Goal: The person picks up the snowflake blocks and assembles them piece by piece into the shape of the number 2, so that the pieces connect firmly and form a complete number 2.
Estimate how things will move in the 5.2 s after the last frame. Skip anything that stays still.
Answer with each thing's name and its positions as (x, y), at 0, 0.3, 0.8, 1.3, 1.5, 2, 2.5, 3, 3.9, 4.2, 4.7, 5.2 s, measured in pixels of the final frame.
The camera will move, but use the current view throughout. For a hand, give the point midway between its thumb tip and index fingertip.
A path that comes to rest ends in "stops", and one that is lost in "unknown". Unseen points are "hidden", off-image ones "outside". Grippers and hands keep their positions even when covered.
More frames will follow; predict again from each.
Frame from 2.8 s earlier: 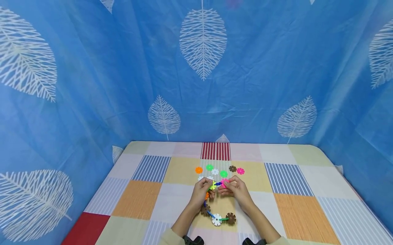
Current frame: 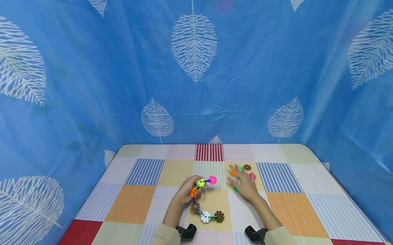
white snowflake block: (234, 180) (232, 180) (230, 177) (222, 183) (222, 183) (223, 183) (223, 185) (223, 185) (220, 187) (220, 187) (219, 185) (216, 184)
left hand: (205, 180) (208, 180) (212, 182) (211, 182) (212, 182) (212, 182) (212, 182) (212, 183) (213, 187) (214, 187) (212, 184) (211, 181)
right hand: (232, 173) (234, 178) (229, 181) (224, 187) (225, 187) (224, 187) (224, 188) (224, 188) (222, 191) (222, 191) (223, 188) (238, 186)

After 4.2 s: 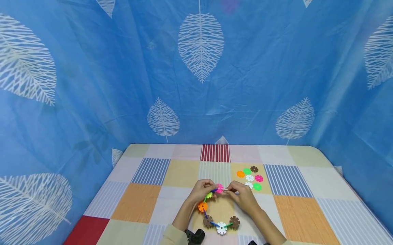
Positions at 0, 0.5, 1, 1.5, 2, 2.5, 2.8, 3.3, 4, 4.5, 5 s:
teal green snowflake block: hidden hidden (244, 190) (243, 192) (228, 184) (227, 185) (227, 186) (227, 186) (223, 182) (224, 183) (224, 186)
white snowflake block: (225, 189) (224, 186) (222, 186) (221, 185) (221, 183) (221, 185) stops
white snowflake block: (249, 184) (249, 184) (249, 184) (249, 184) (249, 184) (249, 184) (249, 184) (249, 184) (248, 185) (237, 180) (231, 184)
left hand: (219, 188) (218, 186) (216, 182) (217, 182) (217, 180) (218, 181) (218, 181) (219, 183) (217, 179) (218, 182) (218, 184)
right hand: (227, 193) (228, 189) (244, 188) (244, 193) (231, 182) (230, 185) (230, 185) (229, 186) (249, 187) (238, 181) (233, 186)

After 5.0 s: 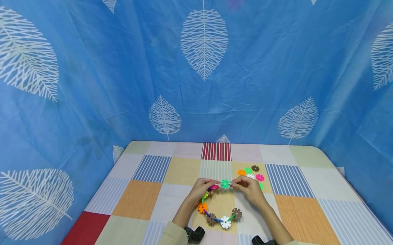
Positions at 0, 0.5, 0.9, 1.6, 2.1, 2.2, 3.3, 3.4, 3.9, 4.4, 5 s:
light green snowflake block: (261, 186) (261, 186) (259, 186) (255, 186) (236, 181) (235, 182) (235, 180) stops
right hand: (234, 186) (232, 187) (253, 183) (256, 186) (238, 180) (238, 180) (238, 178) (238, 177) (235, 178) stops

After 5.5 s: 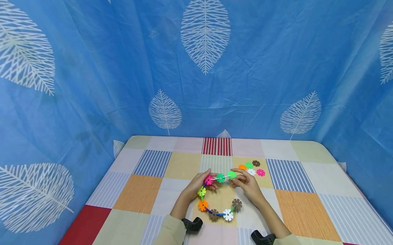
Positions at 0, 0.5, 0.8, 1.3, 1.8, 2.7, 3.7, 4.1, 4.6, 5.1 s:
multicolored snowflake block chain: (203, 205) (203, 205) (203, 205) (203, 205) (203, 205) (203, 205) (204, 203) (208, 195) stops
pink snowflake block: (261, 172) (261, 172) (260, 173) (260, 173) (247, 170) (239, 175) (243, 179) (245, 180) (251, 177) (260, 171)
light green snowflake block: (232, 175) (232, 174) (231, 174) (231, 174) (232, 175) (232, 176) (238, 176) (244, 175) (246, 176) (247, 178)
teal green snowflake block: (220, 178) (221, 177) (220, 177) (220, 177) (220, 178) (221, 179) (226, 178) (234, 174) (234, 175) (235, 177)
white snowflake block: (214, 178) (214, 178) (214, 178) (214, 178) (214, 179) hidden (220, 179) (228, 173) (228, 174) (229, 176)
white snowflake block: (226, 176) (226, 176) (225, 176) (226, 176) (226, 176) (226, 177) (232, 178) (239, 174) (240, 175) (241, 177)
right hand: (234, 175) (264, 170) (262, 172) (262, 173) (248, 169) (240, 174) (234, 180) (244, 173) (251, 168) (254, 164)

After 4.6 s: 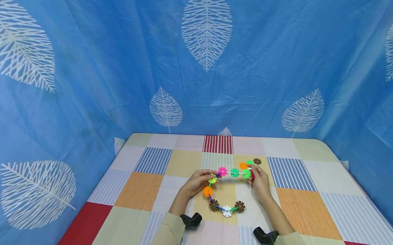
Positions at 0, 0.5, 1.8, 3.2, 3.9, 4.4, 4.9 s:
pink snowflake block: (252, 176) (261, 170) (257, 170) hidden hidden hidden hidden
teal green snowflake block: (235, 173) (236, 175) (232, 172) hidden (236, 183) stops
white snowflake block: (228, 172) (230, 174) (226, 171) hidden (233, 183) stops
right hand: (252, 166) (255, 162) (251, 165) (226, 180) stops

